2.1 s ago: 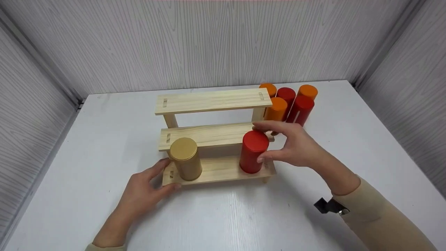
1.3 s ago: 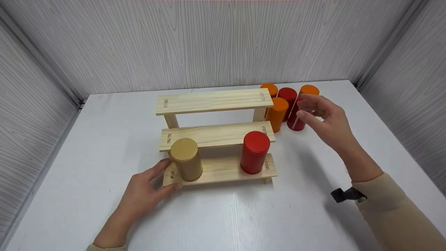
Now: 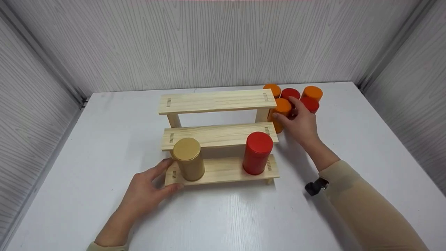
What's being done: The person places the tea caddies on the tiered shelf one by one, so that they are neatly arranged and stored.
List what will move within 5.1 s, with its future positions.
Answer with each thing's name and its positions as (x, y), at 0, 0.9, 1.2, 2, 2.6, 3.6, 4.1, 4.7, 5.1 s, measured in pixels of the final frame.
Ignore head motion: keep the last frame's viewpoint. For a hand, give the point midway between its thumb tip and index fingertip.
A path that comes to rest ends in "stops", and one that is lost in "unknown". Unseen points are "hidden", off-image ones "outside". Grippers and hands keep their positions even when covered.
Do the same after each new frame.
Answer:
orange cylindrical tea caddy: (280, 114) (280, 116) (281, 119) (285, 128) (292, 131) (301, 104) (275, 99) (231, 104) (207, 110)
right hand: (278, 103) (276, 105) (277, 109) (282, 117) (290, 117) (302, 89) (275, 82) (227, 88) (204, 94)

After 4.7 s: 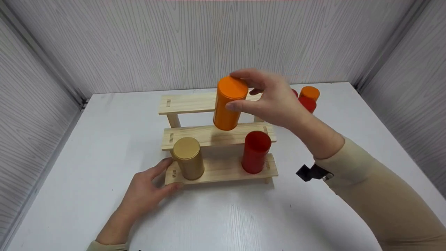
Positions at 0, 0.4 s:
orange cylindrical tea caddy: (229, 103) (207, 110)
right hand: (226, 88) (203, 93)

